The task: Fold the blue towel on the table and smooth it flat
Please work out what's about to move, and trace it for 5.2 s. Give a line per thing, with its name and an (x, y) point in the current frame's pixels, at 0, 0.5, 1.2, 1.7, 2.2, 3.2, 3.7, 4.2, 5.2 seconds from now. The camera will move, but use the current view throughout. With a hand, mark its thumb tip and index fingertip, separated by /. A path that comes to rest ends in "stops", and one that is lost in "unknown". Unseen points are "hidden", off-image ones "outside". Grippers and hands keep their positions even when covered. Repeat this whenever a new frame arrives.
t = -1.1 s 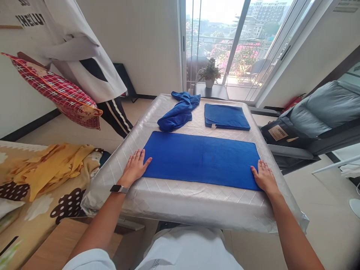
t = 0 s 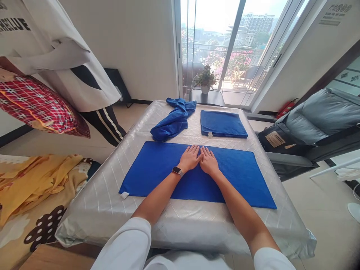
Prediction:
left hand: (202, 155)/(201, 146) (168, 150)/(169, 144) (153, 148)/(150, 142) (171, 149)/(172, 143) (203, 154)/(200, 147) (155, 145)/(151, 140) (159, 143)/(158, 138) (201, 162)/(199, 153) (151, 163)/(144, 154)
right hand: (200, 156)/(200, 148) (239, 156)/(243, 150) (245, 157)/(249, 152) (230, 155)/(230, 149) (200, 156)/(201, 148) (243, 156)/(248, 151) (236, 155)/(237, 149) (197, 162)/(199, 153) (249, 170)/(252, 162)

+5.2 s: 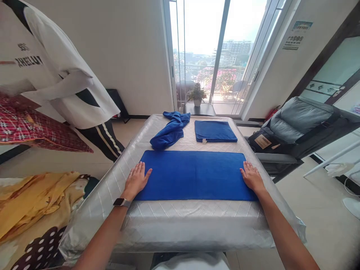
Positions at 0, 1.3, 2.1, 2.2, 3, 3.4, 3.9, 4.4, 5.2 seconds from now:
left hand: (151, 170)/(145, 163) (144, 190)/(137, 180) (199, 175)/(197, 164) (199, 176)/(196, 165) (148, 171)/(143, 164) (148, 171)/(142, 164) (148, 170)/(141, 164) (175, 164)/(172, 157) (188, 157)/(186, 151)
right hand: (241, 169)/(243, 162) (244, 184)/(250, 176) (195, 174)/(196, 164) (196, 173)/(198, 164) (239, 168)/(242, 162) (240, 168)/(243, 162) (243, 167)/(243, 161) (209, 159)/(208, 153) (201, 158)/(202, 152)

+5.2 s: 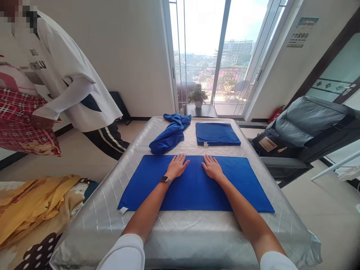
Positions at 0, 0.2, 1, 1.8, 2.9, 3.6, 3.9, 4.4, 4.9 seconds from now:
left hand: (188, 162)/(187, 155) (165, 162)/(164, 156) (156, 160)/(150, 155) (199, 162)/(198, 156) (150, 161)/(149, 156) (165, 157)/(166, 155) (195, 162)/(195, 157) (183, 161)/(182, 156) (153, 160)/(150, 155)
right hand: (203, 163)/(204, 156) (227, 162)/(229, 156) (239, 162)/(239, 156) (198, 164)/(198, 157) (240, 164)/(242, 159) (223, 162)/(221, 157) (196, 164)/(196, 157) (206, 165)/(207, 157) (241, 164)/(244, 159)

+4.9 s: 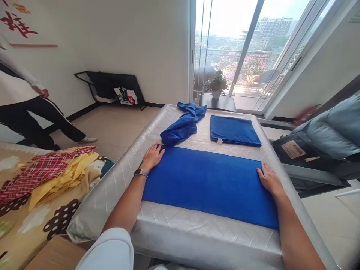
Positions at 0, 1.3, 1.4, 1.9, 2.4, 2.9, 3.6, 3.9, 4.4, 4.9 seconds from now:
left hand: (163, 150)/(161, 144) (177, 179)/(178, 167) (160, 180)/(160, 168) (168, 185)/(164, 170) (168, 193)/(168, 178) (150, 192)/(141, 178) (134, 196)/(132, 193) (133, 197)/(132, 193) (133, 196)/(131, 195) (140, 190)/(138, 182)
right hand: (257, 169)/(262, 164) (234, 186)/(237, 175) (251, 191)/(256, 180) (234, 195)/(236, 182) (240, 203)/(246, 190) (261, 206)/(270, 196) (252, 206)/(253, 195) (222, 197)/(219, 186) (199, 188)/(204, 174) (200, 187)/(206, 174)

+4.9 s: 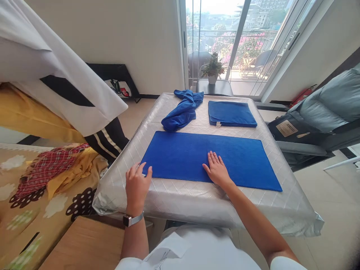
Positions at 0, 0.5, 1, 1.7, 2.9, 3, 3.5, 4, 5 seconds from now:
left hand: (151, 167)/(149, 163) (214, 165)/(211, 153) (170, 166)/(166, 155) (204, 163)/(203, 151) (162, 149)/(154, 144) (175, 147)/(168, 140) (212, 144)/(208, 137) (189, 140)/(187, 134) (164, 135)/(160, 131)
right hand: (203, 164)/(207, 154) (208, 165)/(207, 154) (235, 169)/(241, 160) (216, 159)/(218, 149) (253, 159)/(259, 153) (240, 154)/(244, 148) (207, 145)/(209, 138) (235, 144)/(237, 139) (253, 145)/(256, 140)

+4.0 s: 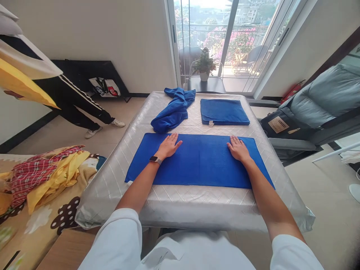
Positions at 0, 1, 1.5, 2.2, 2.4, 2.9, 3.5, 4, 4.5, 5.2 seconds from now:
left hand: (181, 142)/(179, 134) (154, 137)/(150, 132) (168, 137)/(169, 134) (203, 143)/(201, 135) (195, 143)/(192, 135) (156, 138)/(153, 133) (150, 136)/(147, 133) (197, 139)/(198, 137) (200, 142)/(200, 138) (153, 140)/(150, 134)
right hand: (228, 144)/(230, 137) (246, 143)/(249, 138) (229, 142)/(229, 136) (199, 144)/(199, 137) (209, 143)/(211, 136) (245, 143)/(250, 138) (246, 143)/(248, 137) (201, 142)/(200, 136) (199, 144)/(199, 137) (246, 144)/(250, 139)

